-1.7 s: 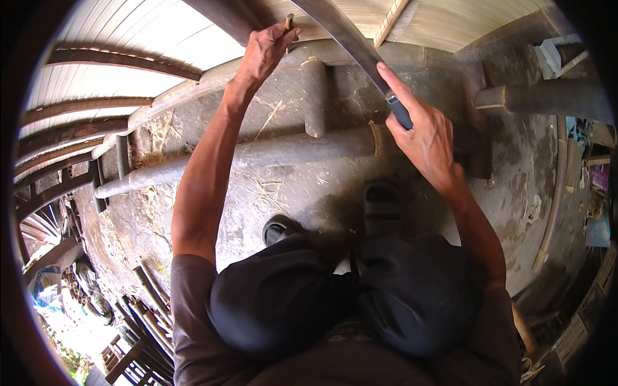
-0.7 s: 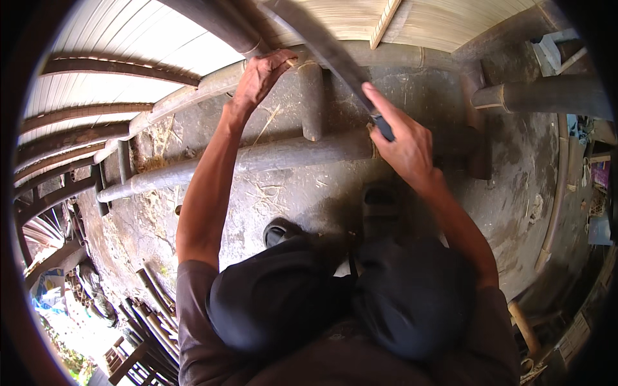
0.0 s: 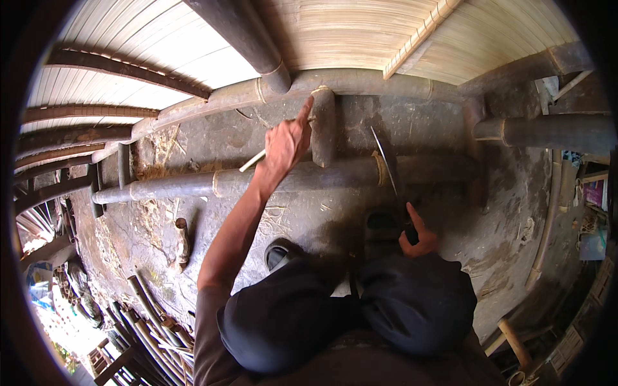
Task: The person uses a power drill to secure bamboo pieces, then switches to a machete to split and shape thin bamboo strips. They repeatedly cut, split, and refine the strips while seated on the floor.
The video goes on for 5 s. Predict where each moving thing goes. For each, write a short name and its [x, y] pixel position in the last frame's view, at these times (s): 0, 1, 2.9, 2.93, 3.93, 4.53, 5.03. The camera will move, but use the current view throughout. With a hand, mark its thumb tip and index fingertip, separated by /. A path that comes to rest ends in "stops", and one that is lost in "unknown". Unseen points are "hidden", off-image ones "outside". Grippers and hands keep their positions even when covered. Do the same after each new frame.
machete with black handle: [394, 181] [361, 139] [313, 141] [312, 140] [285, 159] [349, 151] [375, 152]
thin brown bamboo stick: [266, 152] hidden hidden hidden [287, 202] [304, 196] [274, 218]
left hand: [304, 127]/[307, 100] [275, 209]/[279, 198] [272, 247]/[275, 238] [271, 248]/[273, 239] [224, 176]/[241, 164] [305, 212]/[307, 200] [269, 212]/[277, 191]
right hand: [408, 235]/[410, 206] [363, 153]/[354, 155] [315, 150]/[311, 156] [315, 149]/[311, 156] [299, 211]/[301, 180] [364, 203]/[365, 179] [396, 209]/[400, 187]

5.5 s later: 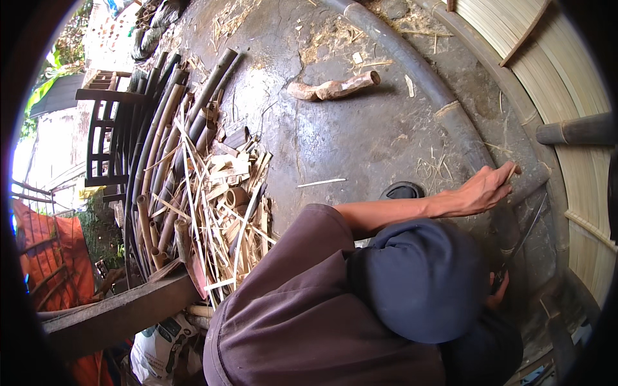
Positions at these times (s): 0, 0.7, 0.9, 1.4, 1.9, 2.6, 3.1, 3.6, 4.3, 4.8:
machete with black handle: [519, 241] [527, 234] [532, 212] [512, 156] [510, 148] [506, 145] [508, 146] [501, 142] [500, 145] [479, 101]
thin brown bamboo stick: [512, 172] [471, 159] [401, 151] [370, 150] stops
dark-skinned bamboo strip: hidden hidden hidden hidden hidden hidden hidden [197, 161] [220, 157] [359, 94]
left hand: [510, 190]/[511, 182] [472, 150]/[473, 144] [392, 138]/[393, 136] [299, 148]/[288, 145] [239, 151]/[234, 158] [234, 160]/[229, 158] [260, 143]/[258, 139] [188, 157]/[186, 160] [210, 152]/[211, 150] [355, 88]/[360, 85]
right hand: [493, 273]/[505, 268] [504, 264]/[516, 259] [514, 249]/[522, 242] [515, 187]/[522, 170] [506, 188]/[515, 176] [502, 182]/[512, 172] [504, 186]/[514, 176] [499, 182]/[510, 174] [496, 184]/[506, 174] [473, 153]/[478, 129]

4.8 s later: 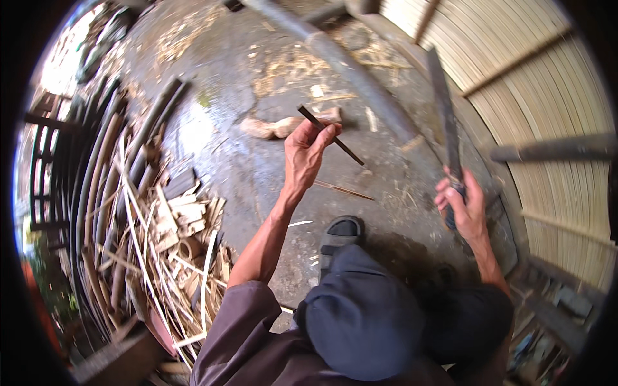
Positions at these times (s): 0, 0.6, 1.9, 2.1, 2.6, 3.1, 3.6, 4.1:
machete with black handle: [450, 140] [428, 159] [427, 157] [428, 154] [431, 153] [425, 143] [415, 148] [401, 179]
dark-skinned bamboo strip: [331, 136] [401, 170] [409, 171] [411, 171] [411, 168] [412, 166] [415, 164] [418, 164]
left hand: [328, 130]/[331, 126] [403, 176]/[404, 170] [408, 178]/[409, 172] [410, 178]/[409, 172] [413, 177]/[404, 173] [410, 173]/[405, 170] [404, 166]/[405, 138] [425, 158]/[425, 141]
right hand: [447, 188]/[447, 165] [430, 197]/[421, 174] [433, 195]/[422, 177] [434, 194]/[423, 178] [436, 192]/[422, 185] [429, 195]/[431, 166] [418, 188]/[428, 159] [407, 197]/[406, 183]

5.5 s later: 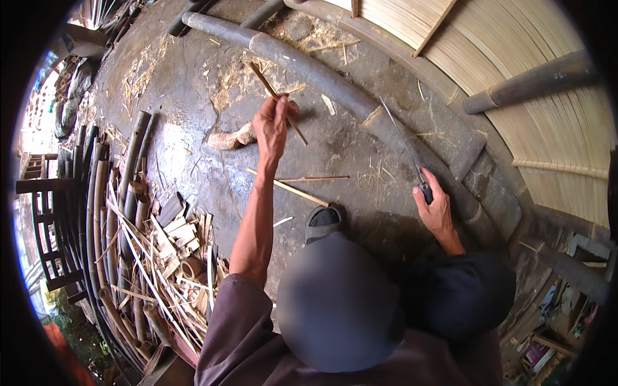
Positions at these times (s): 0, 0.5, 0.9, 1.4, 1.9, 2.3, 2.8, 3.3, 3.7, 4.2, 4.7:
machete with black handle: [410, 154] [383, 162] [349, 152] [340, 143] [329, 151] [442, 108] [455, 88] [351, 149] [451, 140] [452, 120] [495, 174]
dark-skinned bamboo strip: [279, 102] [318, 176] [337, 180] [341, 182] [335, 181] [313, 194] [316, 199] [351, 191] [344, 183] [408, 159] [449, 106]
left hand: [285, 99]/[290, 98] [326, 165]/[333, 161] [341, 164]/[346, 166] [349, 161]/[354, 162] [338, 173]/[347, 161] [324, 191]/[332, 178] [328, 204]/[336, 190] [357, 190]/[362, 173] [338, 192]/[343, 172] [375, 189]/[392, 170] [456, 109]/[454, 105]
right hand: [416, 189]/[423, 169] [406, 192]/[408, 167] [389, 162]/[381, 133] [384, 151]/[382, 137] [375, 155]/[378, 146] [435, 118]/[435, 103] [450, 115]/[452, 112] [401, 163]/[399, 146] [440, 140]/[438, 131] [428, 152]/[428, 159] [472, 189]/[467, 182]

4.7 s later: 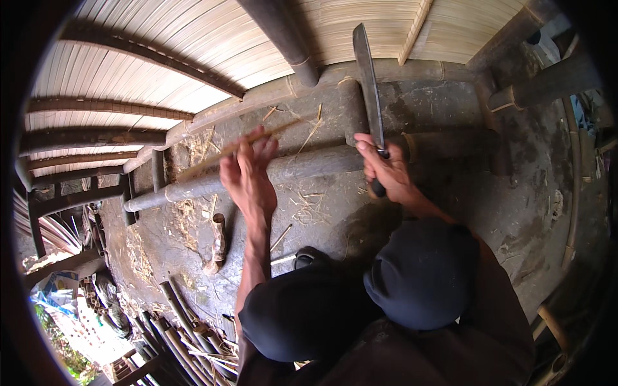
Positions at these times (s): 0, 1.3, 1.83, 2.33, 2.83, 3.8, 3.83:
machete with black handle: [372, 106] [342, 83] [339, 46] [362, 73] [318, 32] [353, 104] [350, 102]
dark-skinned bamboo strip: [241, 148] hidden [290, 78] [289, 77] [288, 77] [282, 110] [279, 111]
left hand: [244, 144]/[250, 135] [310, 75]/[310, 69] [305, 72]/[307, 71] [306, 73]/[306, 73] [306, 71]/[308, 71] [309, 77]/[311, 76] [310, 78]/[311, 76]
right hand: [362, 147]/[358, 143] [400, 128]/[406, 92] [384, 80]/[390, 49] [401, 80]/[407, 63] [383, 75]/[388, 52] [387, 129]/[399, 112] [388, 129]/[400, 112]

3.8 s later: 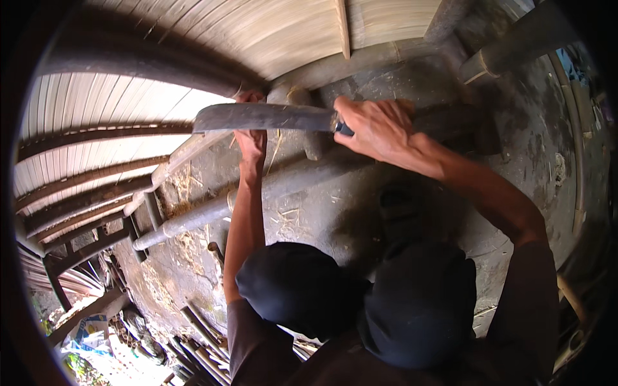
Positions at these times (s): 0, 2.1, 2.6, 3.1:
machete with black handle: [293, 118] [316, 132] [285, 142] [309, 118]
right hand: [341, 136]/[350, 114] [320, 150]/[330, 144] [284, 154]/[291, 150] [304, 138]/[315, 129]

